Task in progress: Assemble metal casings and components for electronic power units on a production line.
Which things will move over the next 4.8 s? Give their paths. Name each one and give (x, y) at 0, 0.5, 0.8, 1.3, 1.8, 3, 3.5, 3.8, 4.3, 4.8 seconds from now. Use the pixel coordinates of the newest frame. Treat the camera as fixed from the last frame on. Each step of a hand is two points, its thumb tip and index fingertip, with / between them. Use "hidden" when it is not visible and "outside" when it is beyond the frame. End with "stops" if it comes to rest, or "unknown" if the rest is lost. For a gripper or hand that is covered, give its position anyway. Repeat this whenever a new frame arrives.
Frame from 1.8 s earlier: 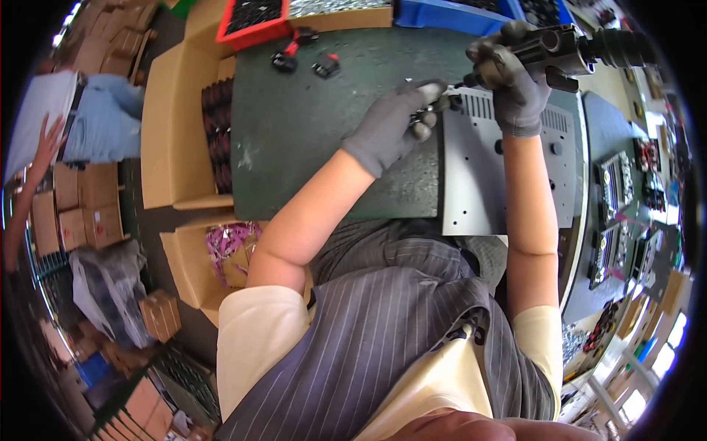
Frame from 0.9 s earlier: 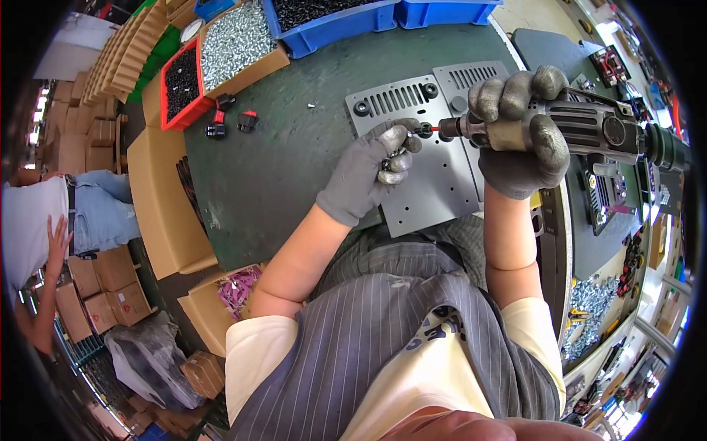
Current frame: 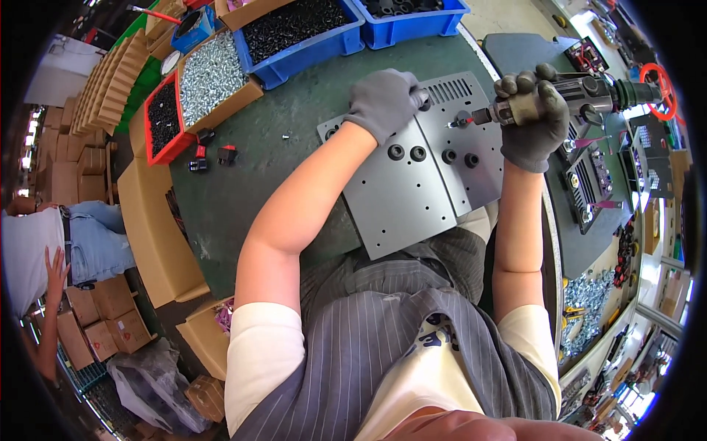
pneumatic screwdriver: (558, 99) (513, 38) (462, 27) (454, 25) (554, 146) (588, 141) (579, 81) (538, 42) (509, 33) (573, 146)
black round rubber foot: (463, 118) (463, 118) (463, 118) (463, 118) (463, 118) (460, 114) (469, 82) (475, 87) stops
handful of silver screws: hidden hidden hidden (358, 149) (392, 183) hidden hidden hidden (415, 71) hidden
left hand: (429, 105)/(418, 93) (426, 106)/(419, 94) (425, 106)/(414, 93) (363, 126)/(380, 119) (400, 145)/(428, 161) (464, 122)/(459, 111) (470, 87)/(462, 75) (477, 91)/(470, 82) (423, 46)/(428, 46) (403, 147)/(421, 148)
right hand: (551, 96)/(541, 67) (483, 37)/(480, 24) (430, 37)/(431, 28) (429, 38)/(426, 14) (536, 153)/(536, 98) (591, 139)/(585, 108) (560, 73)/(558, 56) (515, 36)/(518, 28) (488, 32)/(487, 25) (579, 150)/(570, 97)

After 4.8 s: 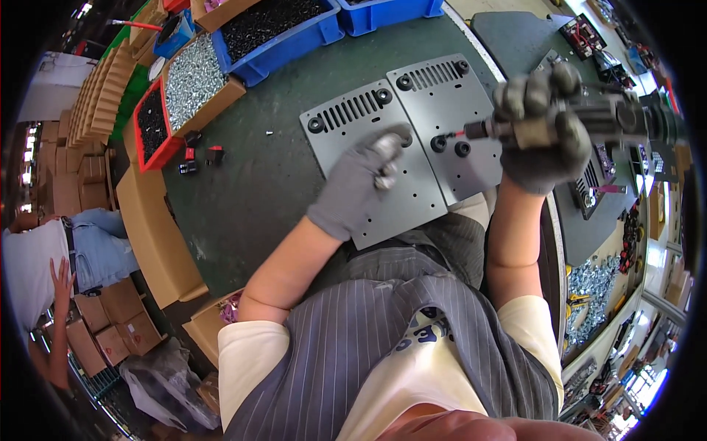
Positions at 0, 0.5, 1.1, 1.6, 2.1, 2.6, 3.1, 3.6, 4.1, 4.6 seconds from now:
pneumatic screwdriver: (569, 125) (566, 202) (605, 197) (590, 150) (579, 131) (588, 197) (569, 215) (583, 195) (549, 161) (542, 140)
black round rubber foot: (462, 149) (462, 149) (478, 141) (513, 166) (511, 166) (511, 166) (511, 166) (511, 166) hidden hidden
black round rubber foot: (439, 143) (439, 143) (439, 143) (439, 143) (439, 143) (439, 143) (439, 143) (449, 153) (461, 187) (456, 187)
handful of silver screws: hidden hidden hidden hidden (434, 140) (411, 188) (422, 199) (413, 183) (405, 168) (397, 154)
left hand: (387, 134)/(407, 133) (425, 162)/(451, 187) (482, 150)/(478, 132) (514, 172)/(511, 157) (449, 118)/(464, 119) (427, 160)/(442, 153) (432, 177)/(457, 177) (445, 162)/(447, 143) (463, 195)/(459, 179) (407, 119)/(416, 115)
right hand: (576, 130)/(563, 70) (564, 212)/(572, 156) (604, 193)/(607, 160) (569, 143)/(572, 118) (553, 133)/(552, 107) (582, 204)/(598, 145) (558, 219)/(579, 169) (579, 198)/(576, 152) (493, 171)/(505, 133) (500, 159)/(497, 112)

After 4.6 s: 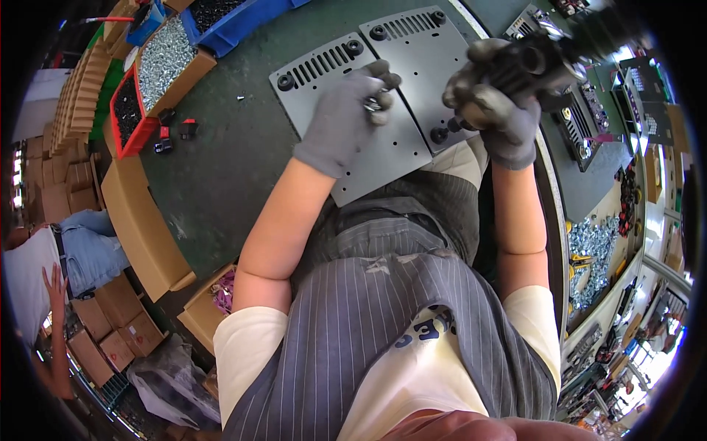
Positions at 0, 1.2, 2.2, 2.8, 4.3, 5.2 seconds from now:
pneumatic screwdriver: (525, 72) (534, 84) (565, 113) (524, 132) (522, 121) (427, 171)
black round rubber foot: (378, 87) (378, 87) (378, 87) (419, 157) (412, 156) hidden
black round rubber foot: (354, 88) (354, 88) (354, 88) (354, 88) (354, 88) (352, 190)
handful of silver screws: (372, 106) (358, 137) hidden hidden hidden hidden
left hand: (379, 68)/(390, 66) (362, 102)/(393, 101) (390, 97)/(375, 72) (424, 166)/(422, 148) (375, 128)/(407, 128) (358, 201)/(352, 177)
right hand: (482, 94)/(472, 48) (536, 92)/(514, 25) (572, 109)/(561, 65) (479, 129)/(502, 91) (528, 132)/(522, 49) (383, 189)/(394, 122)

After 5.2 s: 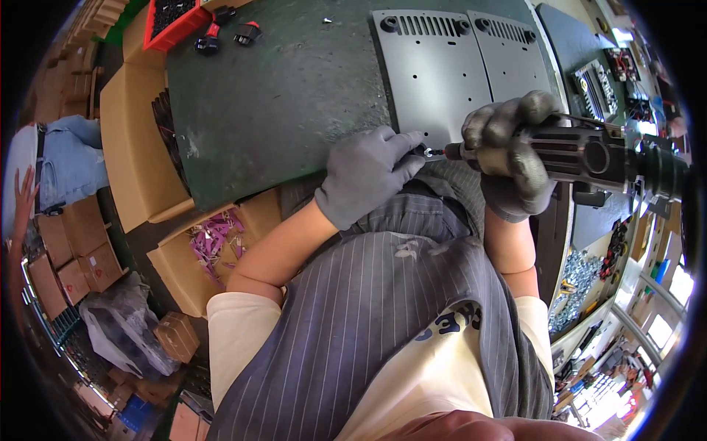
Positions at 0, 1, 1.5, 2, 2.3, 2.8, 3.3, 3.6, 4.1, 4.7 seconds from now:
pneumatic screwdriver: (558, 154) (558, 126) (554, 119) (555, 112) (534, 127) (481, 133) (463, 96) (463, 102) (459, 98) (486, 102)
left hand: (420, 164)/(421, 139) (329, 32)/(318, 18) outside outside (481, 127)/(485, 84) (443, 85)/(439, 76) (178, 19)/(166, 10) (185, 6)/(182, 4) (167, 10)/(169, 12) outside
right hand: (516, 155)/(538, 105) (530, 136)/(531, 85) (533, 121)/(528, 81) (546, 116)/(545, 73) (519, 136)/(537, 63) (490, 152)/(458, 118) (473, 117)/(456, 86) (472, 119)/(455, 88) (465, 117)/(448, 86) (495, 138)/(469, 95)

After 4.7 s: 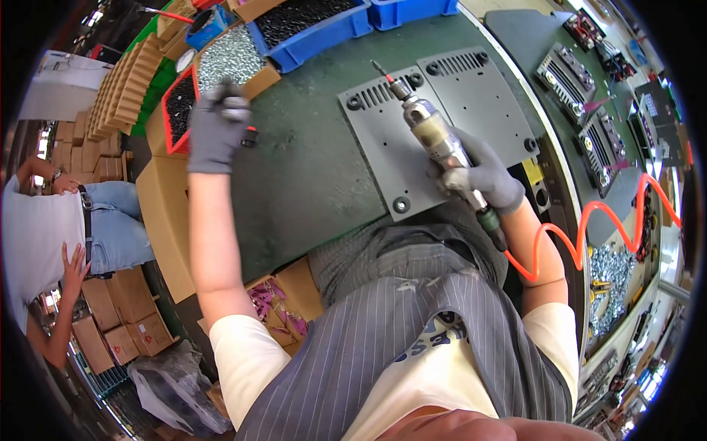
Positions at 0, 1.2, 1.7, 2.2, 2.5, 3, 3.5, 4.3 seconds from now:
pneumatic screwdriver: (442, 149) (499, 245) stops
left hand: (218, 86)/(229, 76) (476, 162)/(485, 161) (475, 159)/(489, 162) (396, 124)/(410, 105) (387, 124)/(406, 111) (393, 124)/(408, 112) (395, 122)/(415, 116) (480, 158)/(485, 153)
right hand: (454, 180)/(431, 146) (497, 289)/(499, 230) (497, 292)/(497, 236) (501, 283)/(501, 244) (499, 281)/(497, 241) (495, 280)/(499, 241) stops

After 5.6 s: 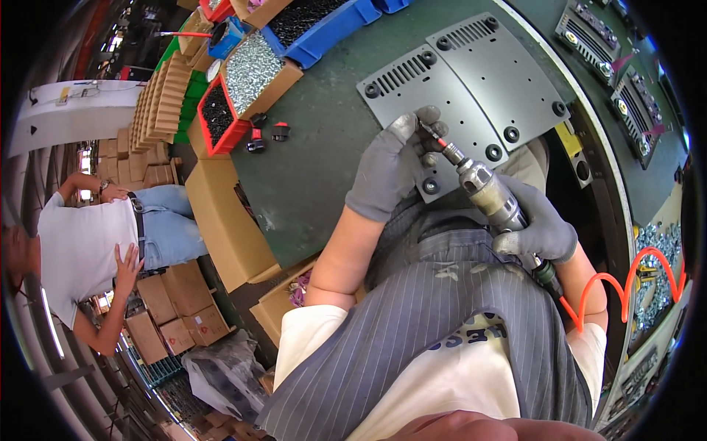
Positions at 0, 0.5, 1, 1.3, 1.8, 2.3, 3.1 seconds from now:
pneumatic screwdriver: (494, 203) (487, 215) (498, 213) (507, 200) (554, 184) (532, 177) (525, 166)
gray vented metal casing panel: (431, 116) (431, 116) (431, 116) (431, 116) (409, 111) (381, 89) (382, 81)
small black screw: (421, 122) (417, 139) (435, 152) (444, 114) (514, 76) (450, 84) (439, 82)
left hand: (407, 116)/(435, 114) (398, 124)/(428, 121) (428, 135)/(444, 136) (427, 218)/(406, 212) (426, 187)/(396, 180) (425, 99)/(403, 82) (426, 106)/(406, 86)
right hand: (499, 252)/(483, 182) (494, 262)/(473, 197) (506, 267)/(488, 198) (517, 245)/(492, 187) (561, 221)/(537, 162) (547, 223)/(517, 161) (530, 214)/(507, 148)

